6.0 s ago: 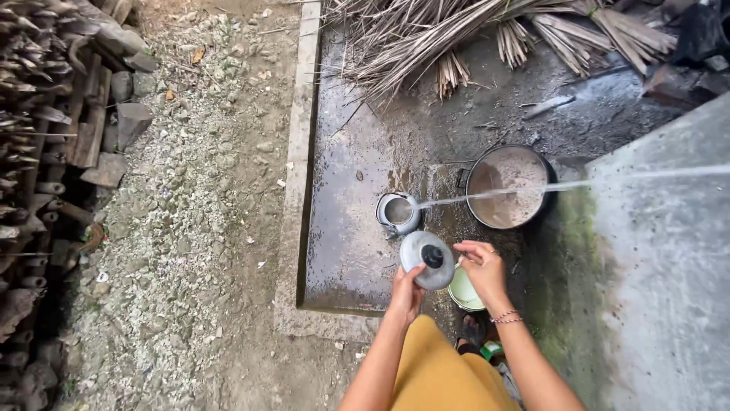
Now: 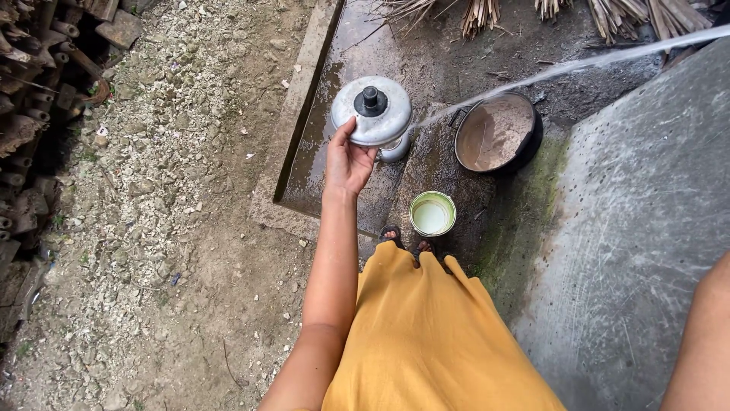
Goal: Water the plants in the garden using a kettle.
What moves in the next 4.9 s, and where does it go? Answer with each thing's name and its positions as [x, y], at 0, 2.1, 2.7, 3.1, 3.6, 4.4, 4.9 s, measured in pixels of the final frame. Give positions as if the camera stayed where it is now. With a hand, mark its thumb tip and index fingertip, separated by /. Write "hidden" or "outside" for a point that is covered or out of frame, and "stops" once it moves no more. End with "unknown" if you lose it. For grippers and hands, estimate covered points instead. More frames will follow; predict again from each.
round silver kettle lid with black knob: [371, 110] [380, 96] [377, 105] [376, 105] [393, 107] [400, 103] [369, 108]
left hand: [352, 119]/[362, 114] [360, 109]/[368, 98] [358, 120]/[366, 109] [359, 120]/[364, 110] [377, 123]/[376, 109] [378, 119]/[382, 106] [349, 127]/[352, 111]

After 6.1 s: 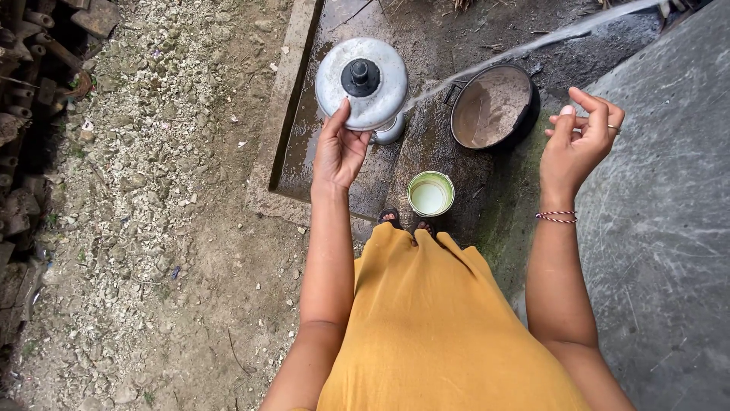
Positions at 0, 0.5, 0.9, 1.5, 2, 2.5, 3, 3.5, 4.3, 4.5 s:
round silver kettle lid with black knob: [360, 82] [367, 83] [372, 83] [374, 82] [373, 80] [375, 78] [383, 73] [381, 70] [466, 30] [483, 29]
left hand: [343, 104]/[346, 91] [349, 104]/[351, 91] [353, 104]/[354, 91] [355, 104]/[356, 90] [355, 101]/[356, 88] [358, 97]/[358, 84] [365, 93]/[367, 80] [364, 91]/[365, 78] [439, 51]/[443, 35] [454, 49]/[460, 30]
right hand: [568, 108]/[571, 94] [570, 110]/[572, 95] [569, 113]/[571, 99] [568, 111]/[569, 98] [565, 111]/[564, 99] [569, 109]/[568, 98] [577, 107]/[577, 95] [584, 102]/[582, 91] [729, 53]/outside outside

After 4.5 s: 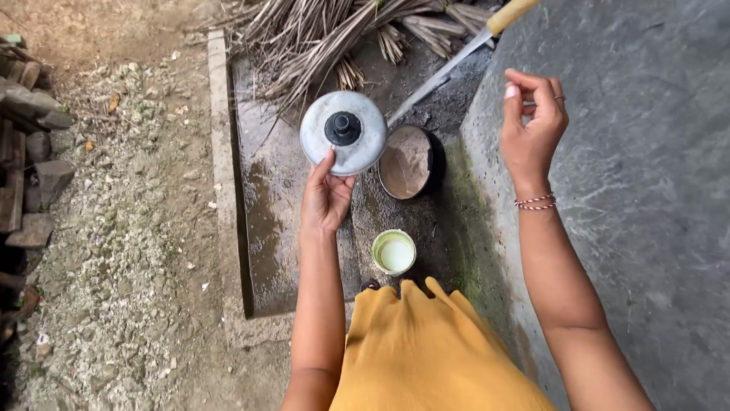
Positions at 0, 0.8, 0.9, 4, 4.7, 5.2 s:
round silver kettle lid with black knob: [343, 132] [346, 95] [359, 84] [345, 76] [249, 198] [245, 232]
left hand: [328, 154]/[328, 138] [329, 118]/[329, 98] [342, 107]/[342, 86] [323, 96]/[335, 85] [224, 208]/[243, 199] [240, 232]/[249, 233]
right hand: [512, 87]/[509, 76] outside outside [460, 17]/outside [282, 158]/[276, 154] [244, 222]/[247, 215]

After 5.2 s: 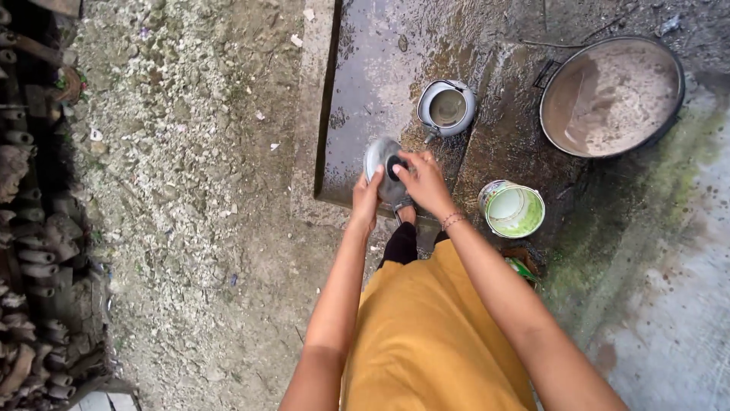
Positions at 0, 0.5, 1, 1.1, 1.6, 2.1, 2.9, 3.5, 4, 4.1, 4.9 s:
round silver kettle lid with black knob: [388, 170] [423, 127] [451, 121] [450, 115] [445, 117] [447, 99] [445, 92] outside outside outside hidden
silver metal kettle: [447, 108] [447, 108] [447, 108] [447, 108] [447, 108] [447, 108] [446, 96] outside outside outside hidden
left hand: [378, 165]/[384, 163] [416, 131]/[417, 132] [426, 138]/[422, 121] [425, 134]/[421, 116] [416, 133]/[412, 113] [427, 132]/[422, 126] [432, 104]/[436, 90] outside outside outside unknown
right hand: [398, 165]/[400, 151] [427, 124]/[432, 113] [447, 125]/[450, 116] [445, 123]/[449, 115] [441, 124]/[446, 120] [435, 109]/[434, 102] [440, 111]/[443, 107] outside outside outside unknown

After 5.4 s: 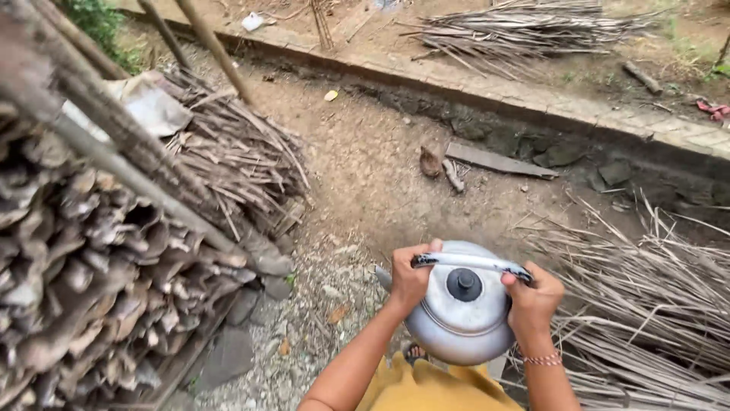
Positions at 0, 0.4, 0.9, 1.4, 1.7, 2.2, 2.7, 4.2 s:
round silver kettle lid with black knob: [464, 292] [497, 198] [549, 145] [616, 96] [644, 71] [702, 45] outside outside
silver metal kettle: [462, 305] [491, 211] [543, 155] [606, 107] [637, 79] [693, 53] outside outside
left hand: [440, 242]/[438, 257] [481, 155]/[484, 156] [540, 106]/[528, 122] [620, 59]/[597, 75] [654, 43]/[629, 52] [717, 21]/[690, 30] outside outside
right hand: [502, 266]/[520, 283] [540, 176]/[552, 200] [583, 128]/[596, 152] [651, 85]/[656, 111] [674, 69]/[672, 91] outside/[726, 63] outside outside

